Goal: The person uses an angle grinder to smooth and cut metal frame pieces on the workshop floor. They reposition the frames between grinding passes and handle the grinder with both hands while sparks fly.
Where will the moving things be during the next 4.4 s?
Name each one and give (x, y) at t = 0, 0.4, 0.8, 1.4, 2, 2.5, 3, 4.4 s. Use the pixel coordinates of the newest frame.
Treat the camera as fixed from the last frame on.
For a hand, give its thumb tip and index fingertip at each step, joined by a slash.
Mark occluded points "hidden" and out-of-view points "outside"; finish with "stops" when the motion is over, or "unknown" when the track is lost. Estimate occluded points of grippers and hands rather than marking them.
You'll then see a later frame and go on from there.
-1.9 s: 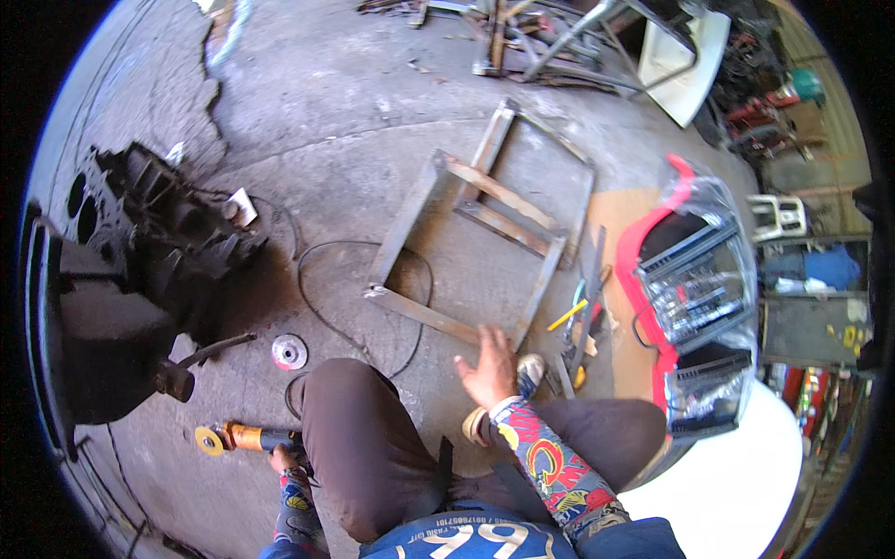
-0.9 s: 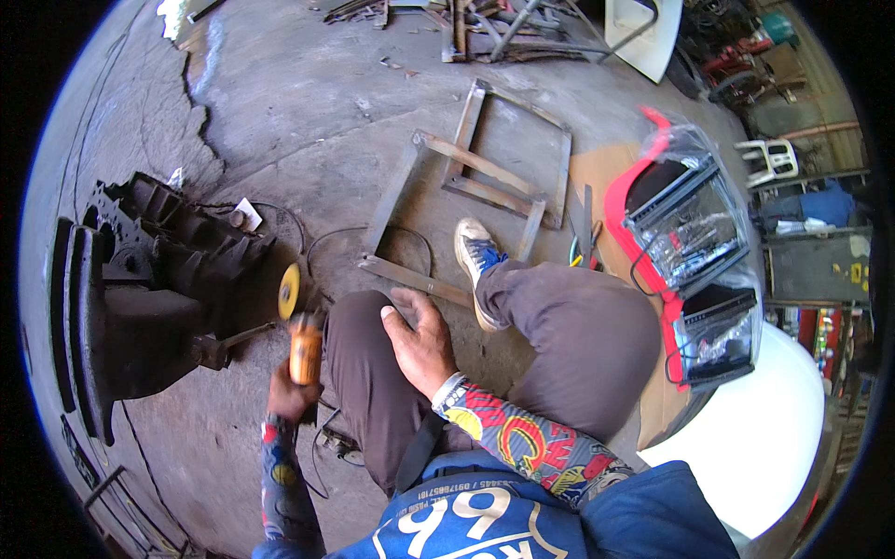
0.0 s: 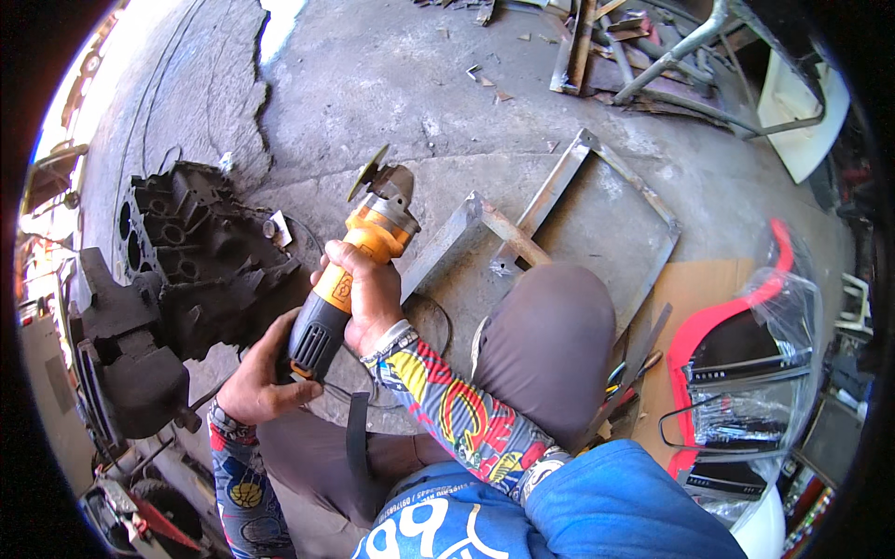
orange angle grinder: (350, 273) (403, 259) (445, 263) (453, 266) (457, 263) (457, 263) (458, 264) (462, 258)
left hand: (328, 389)/(314, 314) (348, 388)/(351, 310) (395, 333)/(406, 260) (408, 323)/(424, 263) (409, 319)/(426, 261) (418, 319)/(422, 261) (410, 320)/(426, 259) (426, 319)/(430, 257)
right hand: (333, 247)/(338, 248) (379, 240)/(382, 246) (418, 253)/(416, 257) (431, 258)/(423, 266) (431, 255)/(423, 264) stops

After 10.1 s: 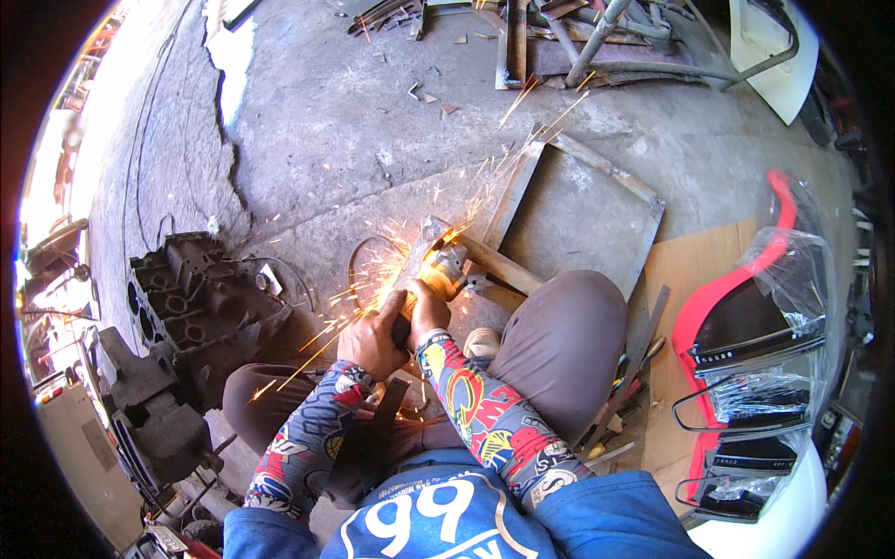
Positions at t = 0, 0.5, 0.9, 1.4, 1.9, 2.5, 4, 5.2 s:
orange angle grinder: (432, 282) (426, 293) (428, 287) (435, 280) (433, 277) (435, 276) (427, 276) (359, 284)
left hand: (403, 347)/(400, 293) (404, 352)/(395, 302) (405, 348)/(397, 295) (412, 344)/(402, 289) (408, 345)/(401, 290) (414, 339)/(403, 285) (405, 346)/(393, 287) (366, 344)/(356, 309)
right hand: (414, 277)/(412, 292) (404, 289)/(403, 296) (408, 282)/(409, 287) (413, 274)/(415, 284) (414, 275)/(414, 287) (416, 271)/(417, 283) (405, 273)/(409, 277) (337, 296)/(349, 289)

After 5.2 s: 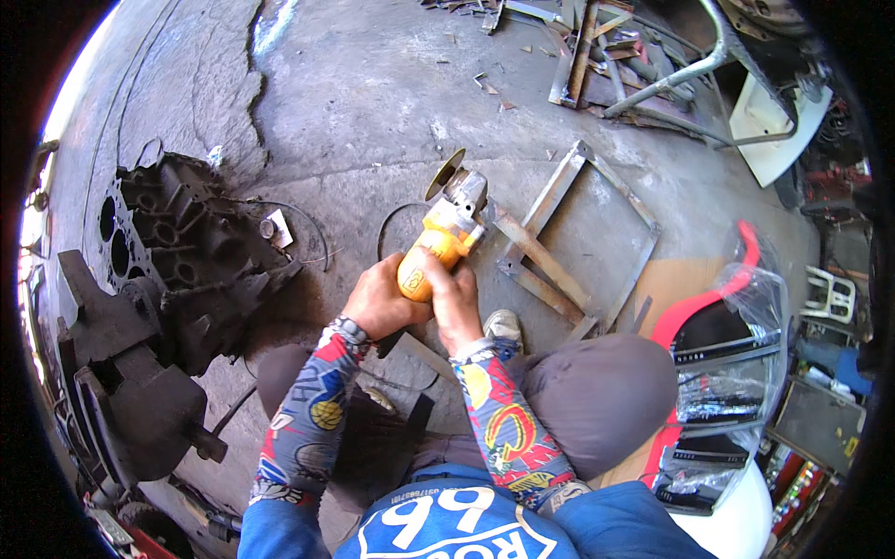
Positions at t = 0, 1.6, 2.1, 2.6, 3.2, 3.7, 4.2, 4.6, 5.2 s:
orange angle grinder: (438, 240) (366, 251) (368, 236) (352, 293) (470, 205) (483, 255) (433, 236) (442, 252) (442, 287)
square welded metal frame: (492, 300) (552, 335) (576, 288) (552, 277) stops
left hand: (433, 305)/(416, 268) (404, 309)/(386, 274) (409, 291)/(387, 261) (395, 331)/(369, 294) (470, 266)/(453, 232) (444, 316)/(444, 261) (428, 343)/(400, 257) (427, 343)/(414, 265) (424, 332)/(413, 296)
right hand: (424, 246)/(421, 244) (571, 384)/(580, 388) (639, 308)/(653, 288) (612, 273)/(620, 255) (523, 307)/(522, 291) (449, 244)/(448, 247) (400, 230)/(402, 238) (413, 248)/(410, 259) (408, 286)/(406, 303)

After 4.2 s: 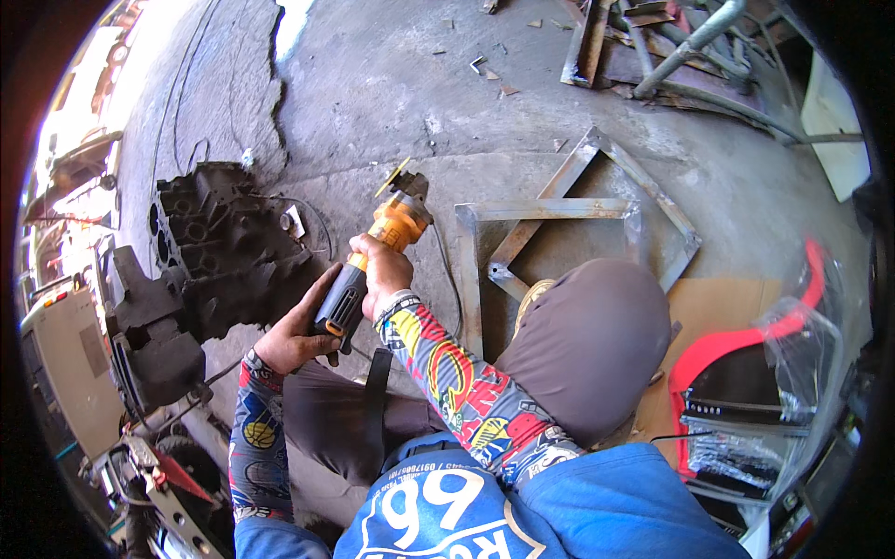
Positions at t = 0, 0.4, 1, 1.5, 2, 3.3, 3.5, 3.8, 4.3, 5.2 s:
orange angle grinder: (380, 245) (399, 258) (417, 288) (419, 281) (420, 278) (457, 228) (447, 226) (449, 230) (449, 224) (438, 232)
left hand: (344, 347)/(339, 266) (348, 346)/(356, 272) (379, 331)/(374, 297) (377, 318)/(377, 287) (378, 315)/(376, 284) (427, 287)/(405, 255) (431, 286)/(411, 251) (427, 287)/(411, 249) (418, 282)/(407, 249) (406, 290)/(393, 262)
right hand: (354, 237)/(364, 243) (375, 252)/(380, 260) (387, 283)/(392, 297) (394, 268)/(398, 280) (398, 262)/(393, 277) (418, 220)/(432, 227) (410, 224)/(431, 231) (414, 219)/(430, 228) (410, 215)/(426, 225) (401, 222)/(415, 228)

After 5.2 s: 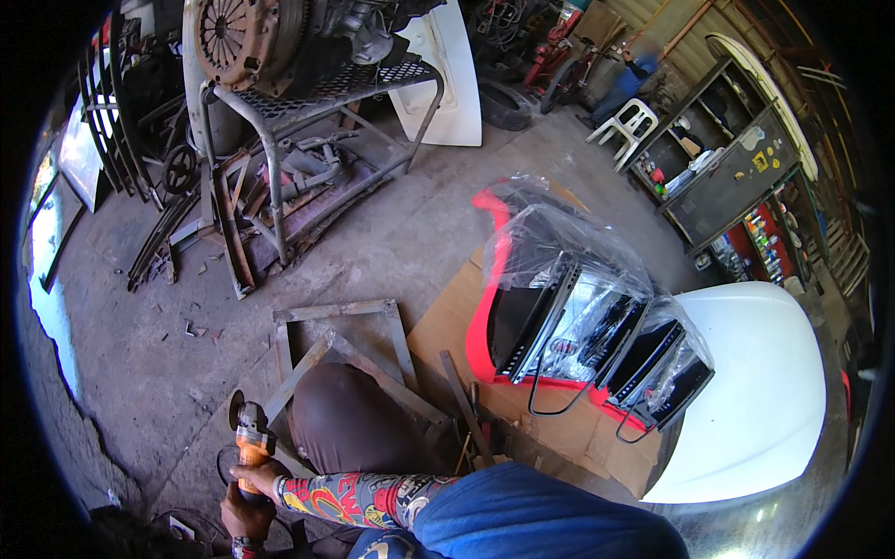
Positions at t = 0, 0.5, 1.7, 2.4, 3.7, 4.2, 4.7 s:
orange angle grinder: (253, 453) (251, 456) (253, 454) (252, 456) (245, 441) (238, 445) (235, 447)
left hand: (268, 500)/(246, 490) (269, 502)/(248, 496) (268, 501)/(246, 493) (268, 502)/(245, 493) (286, 500)/(274, 489) (280, 494)/(264, 478) (274, 496)/(263, 480)

